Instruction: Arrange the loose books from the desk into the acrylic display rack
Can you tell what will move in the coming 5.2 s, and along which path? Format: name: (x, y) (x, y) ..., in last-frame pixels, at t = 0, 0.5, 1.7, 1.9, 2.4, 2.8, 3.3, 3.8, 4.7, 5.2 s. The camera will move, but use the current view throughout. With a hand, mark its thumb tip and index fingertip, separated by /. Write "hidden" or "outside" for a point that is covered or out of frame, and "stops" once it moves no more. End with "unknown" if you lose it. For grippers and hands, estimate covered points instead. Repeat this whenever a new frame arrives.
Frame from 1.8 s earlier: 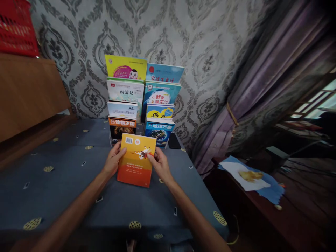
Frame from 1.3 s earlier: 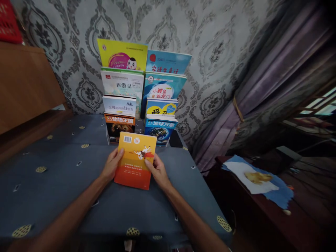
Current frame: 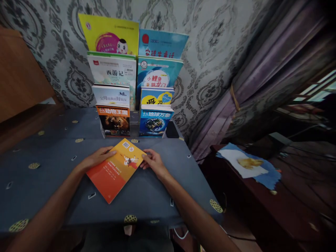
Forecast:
left hand: (118, 152)/(120, 154) (119, 150)/(123, 144) (128, 163)/(142, 164) (124, 167)/(136, 169) (100, 185)/(116, 188) (82, 196)/(101, 200) (86, 198)/(100, 200) (86, 197)/(99, 201) (105, 167)/(106, 167) (108, 150)/(110, 145)
right hand: (140, 154)/(142, 152) (137, 158)/(139, 158) (144, 155)/(139, 152) (143, 157)/(139, 154) (143, 158)/(139, 155) (142, 159)/(140, 156) (113, 197)/(105, 192) (142, 168)/(137, 163) (132, 165)/(129, 158) (120, 161)/(115, 152)

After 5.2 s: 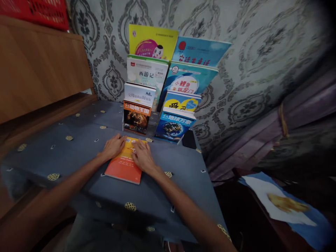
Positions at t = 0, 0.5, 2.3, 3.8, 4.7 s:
orange and yellow paperback book: (128, 160) (127, 158) (130, 154) (130, 129) (132, 128)
right hand: (132, 153)/(130, 144) (135, 155)/(142, 143) (140, 154)/(141, 147) (138, 138)/(139, 134) (139, 137)/(141, 131)

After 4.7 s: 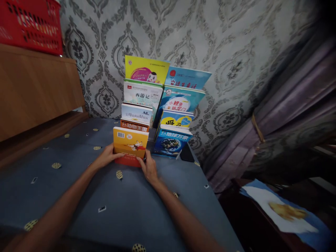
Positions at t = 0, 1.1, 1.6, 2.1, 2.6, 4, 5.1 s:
orange and yellow paperback book: (130, 148) (138, 132) (138, 133) (140, 133) (139, 133) (134, 137) (134, 137)
left hand: (126, 154)/(124, 145) (130, 133)/(127, 127) (129, 135)/(126, 128) (128, 134)/(124, 130) (126, 129)/(126, 117) (124, 130)/(122, 130) (125, 133)/(124, 129)
right hand: (138, 157)/(140, 150) (147, 139)/(147, 135) (146, 140)/(146, 137) (146, 142)/(147, 140) (147, 142)/(147, 140) (145, 144)/(146, 141) (143, 135)/(149, 125)

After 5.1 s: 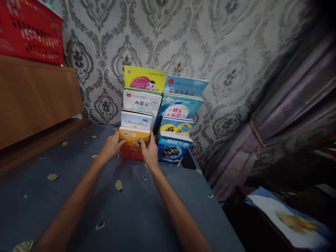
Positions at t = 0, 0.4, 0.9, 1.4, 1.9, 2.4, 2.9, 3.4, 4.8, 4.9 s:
left hand: (124, 140)/(123, 136) (124, 140)/(122, 137) (124, 140)/(122, 137) (123, 139)/(122, 137) (120, 135)/(119, 125) (125, 136)/(126, 123) (124, 137)/(121, 124) (123, 138)/(121, 126) (122, 141)/(120, 138) (122, 141)/(120, 138)
right hand: (142, 142)/(149, 132) (145, 140)/(147, 130) (143, 141)/(147, 130) (143, 142)/(146, 131) (149, 137)/(150, 127) (166, 128)/(166, 120) (146, 132)/(149, 129) (138, 146)/(143, 141) (139, 155)/(142, 153) (139, 155)/(142, 153)

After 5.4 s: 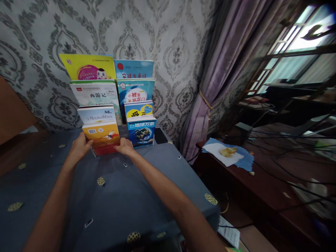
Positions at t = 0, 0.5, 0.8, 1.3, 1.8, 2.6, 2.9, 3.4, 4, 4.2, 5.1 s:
right hand: (114, 148)/(118, 145) (113, 159)/(116, 146) (117, 154)/(122, 142) (114, 148)/(112, 151) (115, 148)/(115, 147) (125, 162)/(121, 153) (126, 163)/(122, 158) (122, 159)/(123, 157) (133, 151)/(135, 150) (136, 151)/(137, 150) (152, 143)/(152, 141)

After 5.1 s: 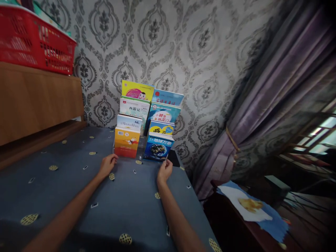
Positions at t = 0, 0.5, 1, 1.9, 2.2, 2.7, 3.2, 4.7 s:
left hand: (116, 159)/(119, 160) (148, 153)/(145, 142) (151, 150)/(147, 141) (149, 148)/(149, 139) (149, 148)/(149, 139) (150, 146)/(149, 137) (150, 147)/(150, 137) (135, 171)/(139, 160)
right hand: (165, 161)/(165, 159) (169, 153)/(169, 149) (166, 150)/(168, 146) (165, 151)/(166, 147) (164, 151)/(166, 147) (167, 146)/(170, 141) (168, 143)/(168, 139) (159, 163)/(164, 159)

